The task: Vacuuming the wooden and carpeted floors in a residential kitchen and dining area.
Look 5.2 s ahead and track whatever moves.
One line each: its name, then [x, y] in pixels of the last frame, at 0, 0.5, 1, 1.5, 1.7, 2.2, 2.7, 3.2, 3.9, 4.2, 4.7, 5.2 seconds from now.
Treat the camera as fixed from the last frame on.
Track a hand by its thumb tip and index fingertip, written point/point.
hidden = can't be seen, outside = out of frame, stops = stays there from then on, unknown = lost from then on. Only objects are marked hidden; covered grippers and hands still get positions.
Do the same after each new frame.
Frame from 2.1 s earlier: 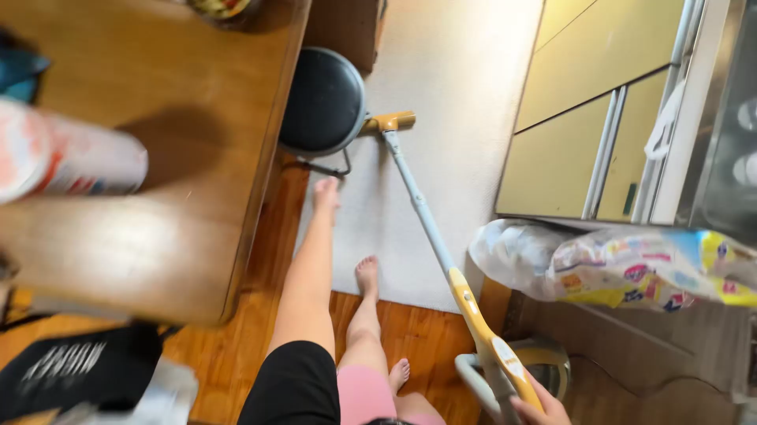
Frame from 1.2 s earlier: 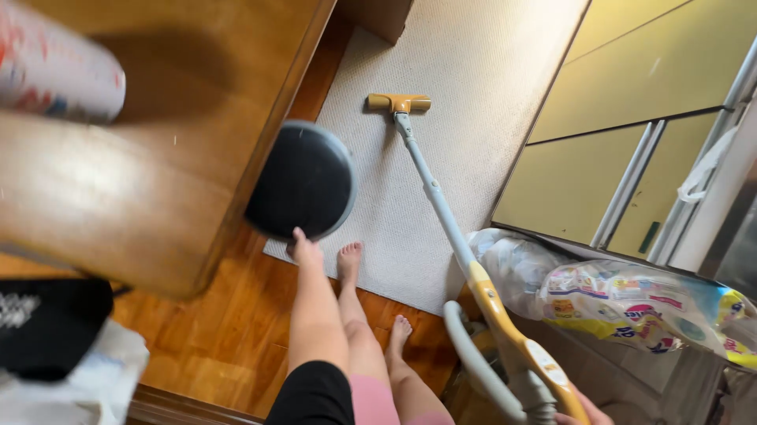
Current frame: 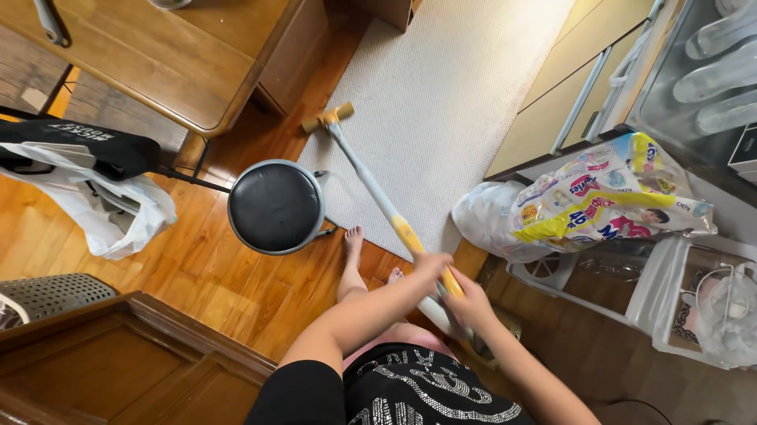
yellow and grey vacuum wand with hose: [396, 221] [404, 188] [435, 238] [395, 126] [403, 108] [428, 111] [452, 103] [430, 51] [432, 46] [409, 39] outside outside
left hand: [448, 256]/[429, 252] [442, 223]/[440, 227] [497, 283]/[494, 286] [421, 172]/[417, 177] [445, 161]/[436, 166] [488, 176]/[487, 183] [486, 154]/[469, 159] [453, 105]/[448, 114] [506, 91]/[462, 101] [461, 90]/[429, 93] [466, 27]/[452, 34] [399, 14]/[392, 18]
right hand: [446, 295]/[445, 266] [433, 256]/[437, 231] [484, 324]/[486, 295] [407, 188]/[410, 175] [432, 172]/[434, 155] [470, 166]/[473, 151] [479, 171]/[486, 148] [465, 95]/[462, 74] [511, 86]/[500, 78] [473, 69]/[463, 63] outside [406, 15]/[404, 0]

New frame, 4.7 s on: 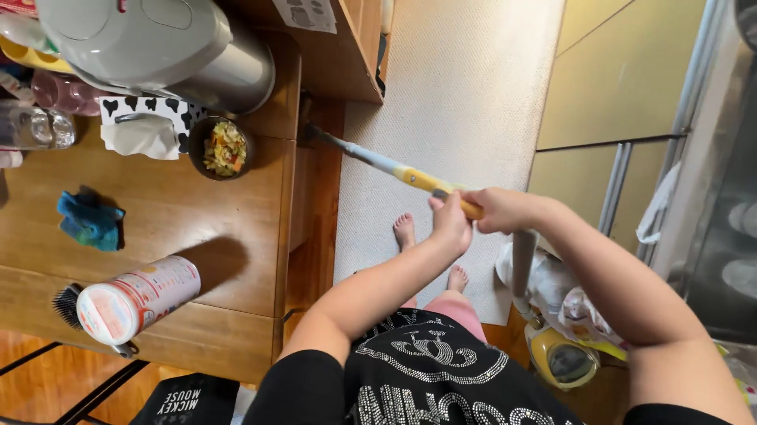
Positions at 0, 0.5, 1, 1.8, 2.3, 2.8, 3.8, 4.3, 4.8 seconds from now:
round black folding stool: [332, 354] [332, 354] [332, 354] [332, 354] [332, 354] [332, 354] [377, 337] [382, 280] [353, 204]
yellow and grey vacuum wand with hose: [402, 172] [347, 152] [330, 152] [430, 203] [442, 269] [390, 302] [416, 323] [440, 310] [441, 267]
left hand: [456, 191]/[443, 188] [379, 169]/[373, 168] [370, 214]/[355, 214] [432, 261]/[409, 240] [409, 310]/[388, 298] [400, 361]/[383, 337] [351, 358]/[349, 349] [347, 292]/[348, 291] [316, 234]/[322, 229]
right hand: [478, 225]/[451, 200] [389, 196]/[380, 172] [357, 178]/[340, 157] [502, 251]/[487, 226] [515, 318]/[507, 296] [426, 340]/[427, 325] [457, 423]/[463, 397] [486, 422]/[498, 390] [477, 391]/[491, 364]

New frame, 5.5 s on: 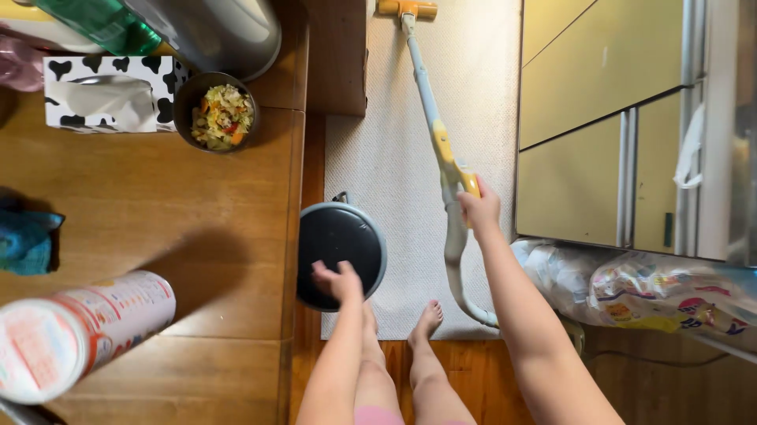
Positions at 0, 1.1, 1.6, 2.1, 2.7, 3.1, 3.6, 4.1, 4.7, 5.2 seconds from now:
yellow and grey vacuum wand with hose: [439, 132] [464, 147] [464, 59] [523, 160] [523, 55] [538, 220] [560, 314] [555, 145] [523, 63] [557, 131]
left hand: [342, 263]/[316, 262] [504, 198]/[504, 202] [505, 118]/[492, 123] [608, 256]/[587, 281] [532, 113]/[519, 123] [573, 300]/[551, 292] [590, 400]/[571, 400] [560, 198]/[554, 205] [506, 136]/[505, 139] [519, 178]/[517, 183]
right hand: [460, 195]/[467, 172] [498, 205]/[496, 189] [490, 135]/[488, 118] [580, 267]/[577, 253] [535, 115]/[535, 100] [564, 319]/[570, 301] outside/[585, 406] [559, 211]/[563, 196] [546, 158]/[534, 155] [497, 285]/[484, 299]

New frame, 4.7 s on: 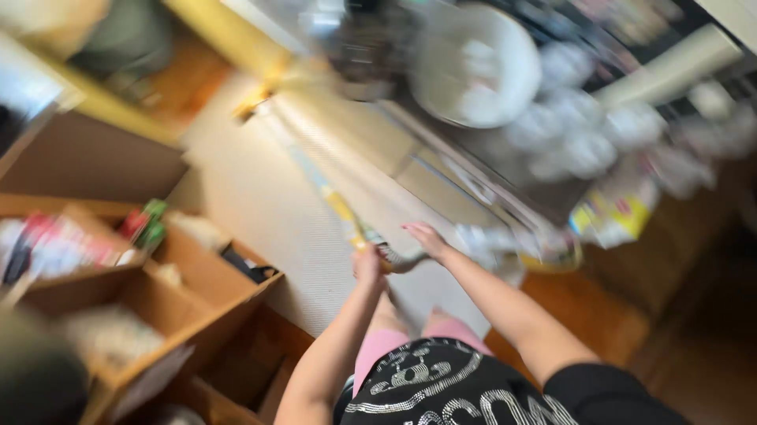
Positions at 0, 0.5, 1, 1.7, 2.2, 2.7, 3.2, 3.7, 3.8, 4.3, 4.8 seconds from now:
yellow and grey vacuum wand with hose: [329, 195] [394, 235] [384, 245] [355, 208] [372, 235] [355, 199] [259, 112] [237, 92] [235, 89] [231, 69] [252, 104]
yellow vacuum canister: [554, 255] [554, 255] [579, 246] [479, 289] [451, 258] stops
left hand: [374, 242]/[376, 245] [410, 284]/[412, 289] [396, 295]/[398, 301] [363, 200]/[370, 217] [422, 253]/[430, 256] [413, 220]/[420, 226] [313, 131]/[322, 137] [292, 114]/[302, 120] [288, 107]/[297, 113] [276, 105]/[287, 105] [301, 123]/[305, 142]
right hand: [409, 228]/[401, 227] [479, 297]/[483, 308] [471, 370]/[463, 376] [400, 295]/[399, 289] [397, 320]/[408, 281] [409, 260]/[402, 240] [306, 158]/[299, 142] [285, 141]/[276, 121] [281, 133]/[277, 115] [273, 126]/[261, 96] [311, 157]/[296, 125]

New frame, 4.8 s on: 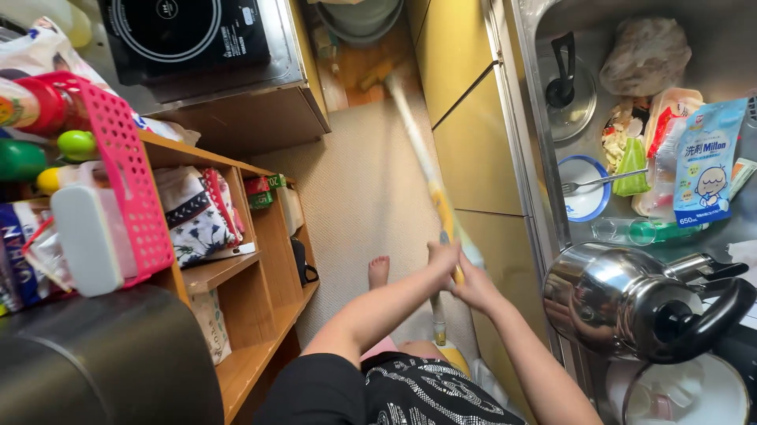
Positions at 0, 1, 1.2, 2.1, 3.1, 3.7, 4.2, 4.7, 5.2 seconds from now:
yellow and grey vacuum wand with hose: [435, 191] [369, 180] [395, 208] [447, 330] [355, 307] [441, 348] [475, 380] [439, 255] [480, 355]
left hand: [459, 239]/[445, 246] [399, 224]/[382, 212] [427, 254]/[411, 242] [497, 379]/[474, 360] [413, 319]/[379, 303] [506, 397]/[492, 384] outside/[485, 409] [470, 300]/[446, 271] outside/[491, 397]
right hand: [453, 287]/[459, 245] [384, 260]/[386, 242] [420, 300]/[419, 275] outside/[485, 404] [407, 380]/[402, 366] outside outside [452, 330]/[455, 318] outside

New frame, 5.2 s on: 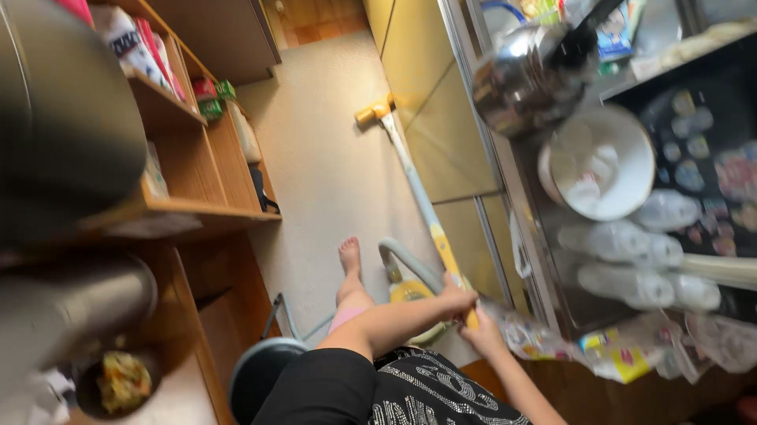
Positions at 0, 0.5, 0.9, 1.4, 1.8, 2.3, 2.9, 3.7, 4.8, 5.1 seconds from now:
yellow and grey vacuum wand with hose: [435, 230] [463, 352] [400, 341] [421, 404] outside outside outside outside outside outside
left hand: [474, 292]/[450, 273] [517, 423]/outside [452, 366]/[432, 351] [475, 405]/[474, 390] outside outside outside outside outside outside
right hand: [460, 328]/[467, 310] outside outside/[450, 405] outside outside outside outside outside outside outside

